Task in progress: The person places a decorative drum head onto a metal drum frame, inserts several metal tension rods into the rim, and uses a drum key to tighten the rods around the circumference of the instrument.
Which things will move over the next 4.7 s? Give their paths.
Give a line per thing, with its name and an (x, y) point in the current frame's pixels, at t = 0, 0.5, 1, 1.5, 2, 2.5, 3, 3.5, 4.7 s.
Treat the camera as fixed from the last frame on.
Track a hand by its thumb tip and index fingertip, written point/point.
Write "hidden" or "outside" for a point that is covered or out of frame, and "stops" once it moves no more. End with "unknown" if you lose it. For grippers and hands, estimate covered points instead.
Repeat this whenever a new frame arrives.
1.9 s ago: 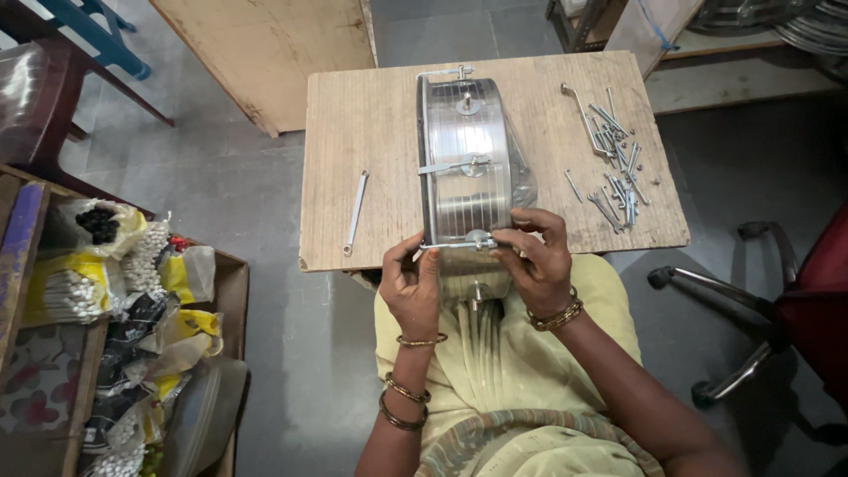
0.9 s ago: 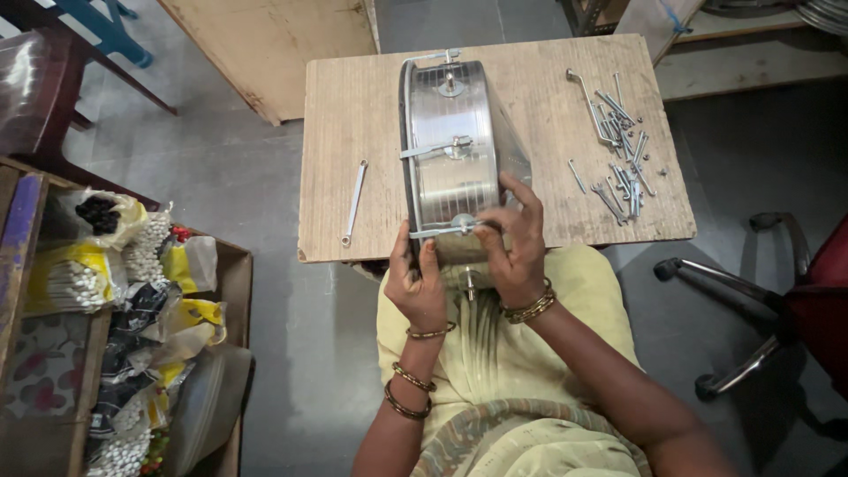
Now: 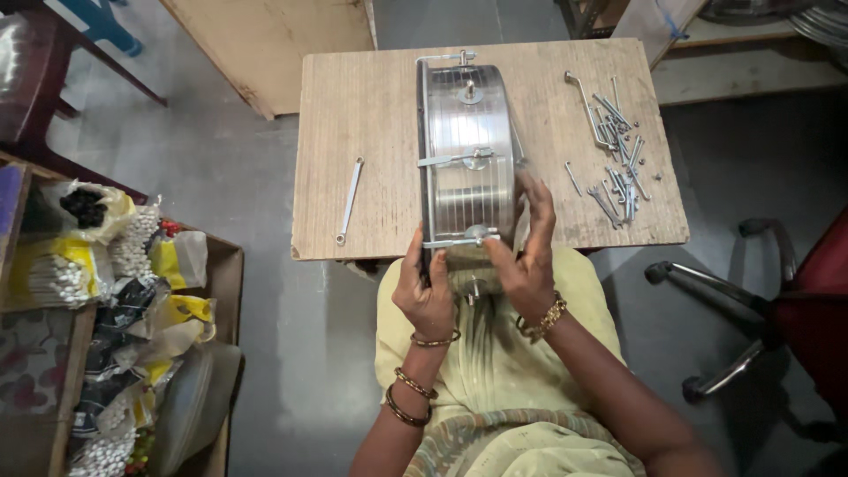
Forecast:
right hand: (489, 239)/(539, 181) (490, 215)/(542, 164) (482, 205)/(531, 154) (486, 211)/(519, 163) (487, 243)/(487, 232) (491, 249)/(500, 231) (491, 242)/(495, 235) (489, 248)/(498, 238) (493, 240)/(490, 240)

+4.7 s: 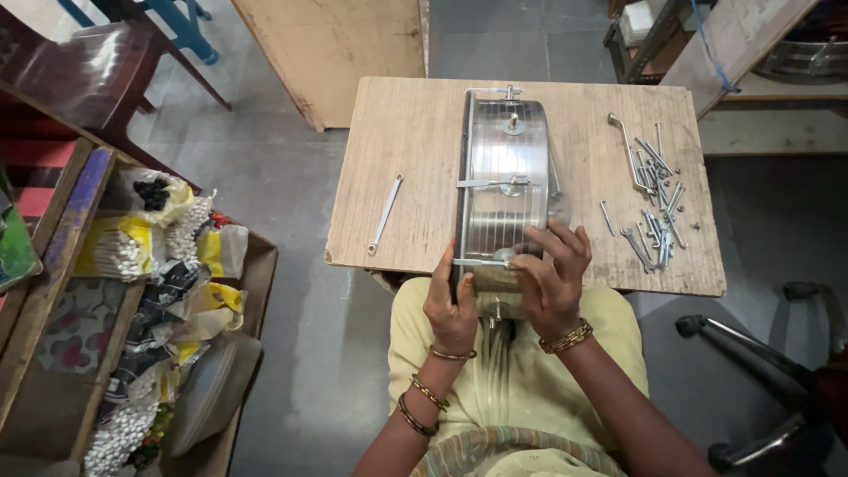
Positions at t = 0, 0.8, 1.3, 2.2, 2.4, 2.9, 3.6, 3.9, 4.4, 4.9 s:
steel drum with rim and head: (505, 199) (507, 197) (517, 196) (516, 180) (526, 177) (515, 188) (514, 197) (500, 203) stops
hooked metal tension rod: hidden hidden hidden hidden hidden (671, 251) (641, 189) (592, 135) (520, 162) (538, 137)
left hand: (466, 274)/(448, 247) (467, 272)/(448, 245) (496, 138)/(459, 99) (485, 135)/(475, 100) (493, 124)/(487, 88) (479, 140)/(470, 106) (473, 148)/(457, 100) (462, 159)/(448, 115) (463, 171)/(444, 122) (463, 188)/(444, 135)
right hand: (521, 263)/(517, 262) (519, 261)/(518, 257) (518, 257)/(519, 249) (672, 263)/(681, 261) (667, 256)/(684, 256) (672, 256)/(682, 256) (657, 200)/(652, 192) (612, 142)/(623, 137) (547, 181)/(526, 153) (528, 151)/(514, 84)

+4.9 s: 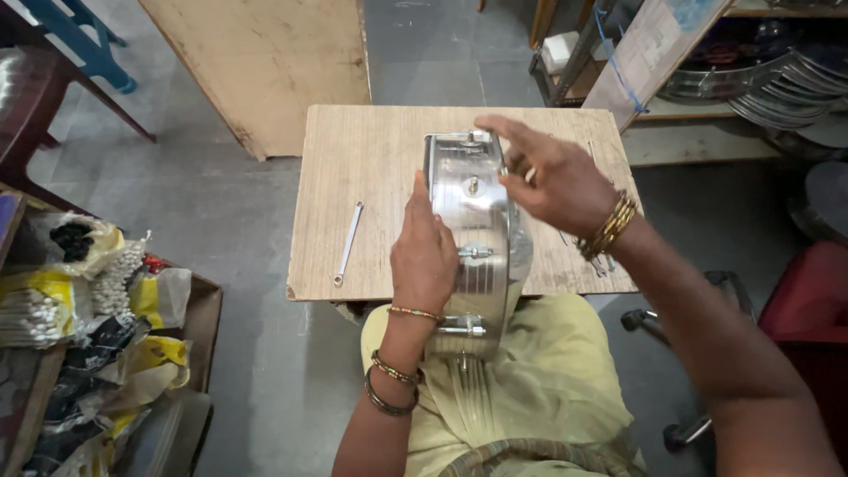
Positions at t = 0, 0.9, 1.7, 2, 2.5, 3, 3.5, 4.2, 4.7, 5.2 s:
steel drum with rim and head: (474, 238) (477, 257) (476, 244) (467, 235) (486, 231) (490, 228) (501, 224) (488, 243) stops
hooked metal tension rod: (509, 170) (445, 178) (458, 201) (451, 200) (463, 216) (461, 218) (481, 213) (482, 226) stops
small metal nut: hidden hidden hidden hidden hidden hidden (631, 233) (521, 222) (512, 227) (512, 228)
left hand: (437, 221)/(416, 169) (448, 239)/(419, 187) (442, 239)/(424, 185) (430, 241)/(408, 191) (443, 251)/(419, 206) (447, 250)/(421, 213) (461, 246)/(439, 201) (462, 263)/(435, 219) (461, 265)/(434, 220) (462, 271)/(433, 227)
right hand: (499, 183)/(483, 121) (454, 199)/(431, 168) (471, 204)/(451, 169) (550, 196)/(541, 166) (646, 244)/(646, 233) (629, 263)/(625, 258) (631, 236)/(632, 230) (524, 229)/(522, 214) (515, 232)/(515, 219) (515, 231)/(515, 221)

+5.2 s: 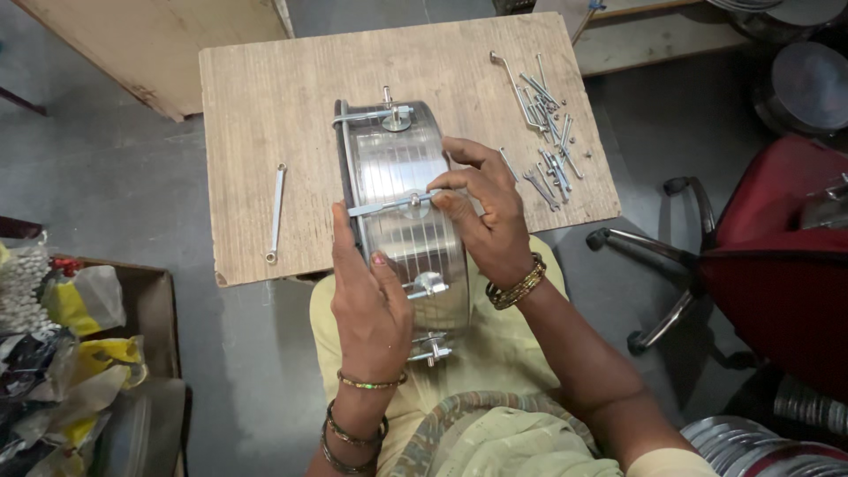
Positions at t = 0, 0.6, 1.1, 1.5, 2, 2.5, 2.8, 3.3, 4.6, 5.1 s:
steel drum with rim and head: (408, 225) (402, 232) (405, 235) (408, 235) (408, 235) (403, 236) (403, 236) (400, 232) (389, 255) (401, 258)
hooked metal tension rod: (392, 204) (387, 208) (394, 207) (395, 207) (396, 209) (393, 210) (391, 214) (387, 209) (396, 224) (411, 207)
left hand: (378, 258)/(334, 209) (371, 259)/(326, 206) (375, 256)/(332, 206) (375, 260)/(333, 208) (378, 262)/(336, 212) (375, 261)/(331, 213) (372, 267)/(330, 218) (369, 262)/(327, 213) (390, 275)/(341, 224) (393, 278)/(340, 225)
right hand: (436, 199)/(436, 184) (434, 203)/(441, 190) (435, 212)/(442, 189) (438, 208)/(440, 189) (441, 193)/(440, 185) (433, 208)/(436, 187) (433, 205)/(436, 179) (437, 188)/(451, 123) unknown

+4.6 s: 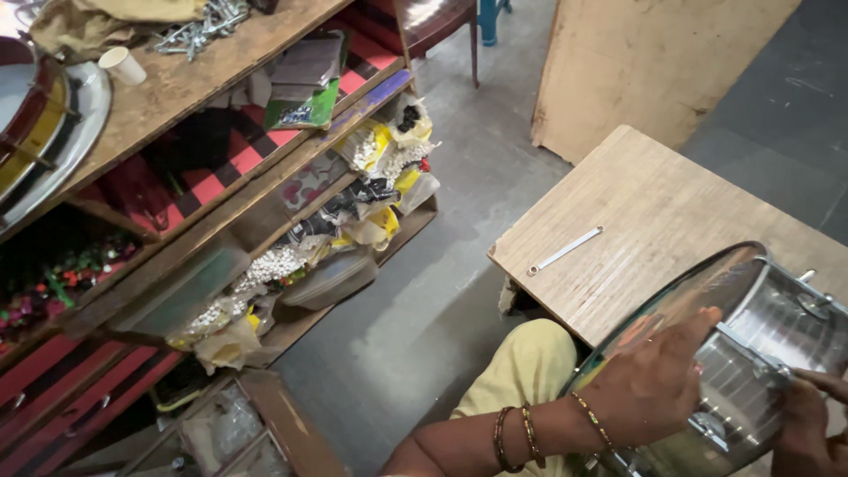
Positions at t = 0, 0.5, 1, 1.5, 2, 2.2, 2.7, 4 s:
steel drum with rim and head: (716, 364) (729, 376) (726, 392) (734, 393) (734, 391) (741, 394) (735, 395) (738, 384)
hooked metal tension rod: (753, 354) (756, 356) (754, 369) (752, 364) (752, 365) (758, 368) (756, 366) (736, 362)
small metal nut: hidden (786, 377) (785, 391) (780, 389) (779, 390) (782, 392) (784, 391) (766, 387)
left hand: (696, 377)/(704, 312) (699, 381)/(708, 312) (698, 387)/(710, 318) (697, 385)/(711, 317) (699, 385)/(714, 319) (701, 386)/(720, 320) (702, 386)/(721, 321) (688, 380)/(700, 316)

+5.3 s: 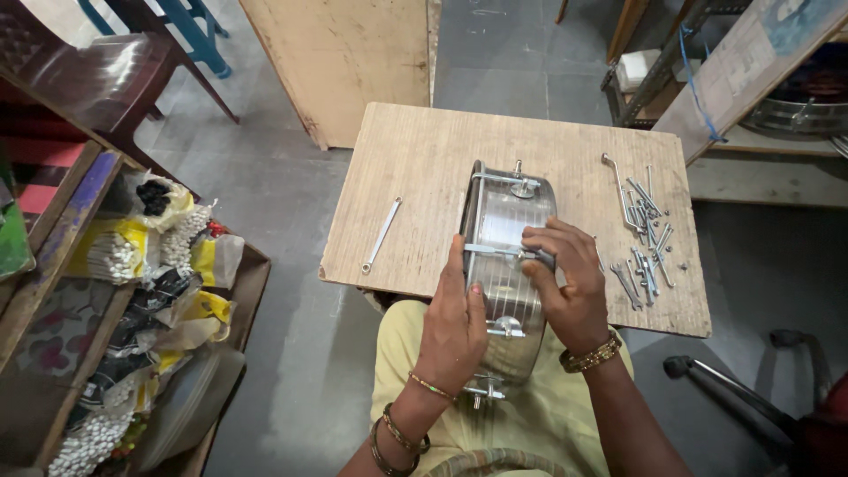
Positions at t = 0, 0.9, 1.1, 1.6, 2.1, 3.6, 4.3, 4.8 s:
steel drum with rim and head: (507, 274) (508, 279) (508, 278) (507, 274) (478, 314) (483, 260) (520, 236) (514, 238)
hooked metal tension rod: (498, 250) (493, 270) (495, 264) (506, 267) (479, 318) (465, 284) (489, 249) (494, 249)
small metal nut: (526, 254) (523, 274) (524, 266) hidden hidden hidden hidden hidden
left hand: (476, 287)/(453, 236) (471, 307)/(448, 253) (475, 303)/(452, 251) (483, 242)/(457, 194) (448, 287)/(438, 247) (450, 269)/(439, 249) (467, 231)/(468, 223) (456, 238)/(461, 228)
right hand: (527, 259)/(528, 245) (527, 274)/(528, 264) (528, 269)/(529, 260) (544, 267)/(539, 254) (526, 324)/(498, 330) (566, 268)/(554, 261) (648, 311)/(647, 306) (526, 279)/(539, 254)

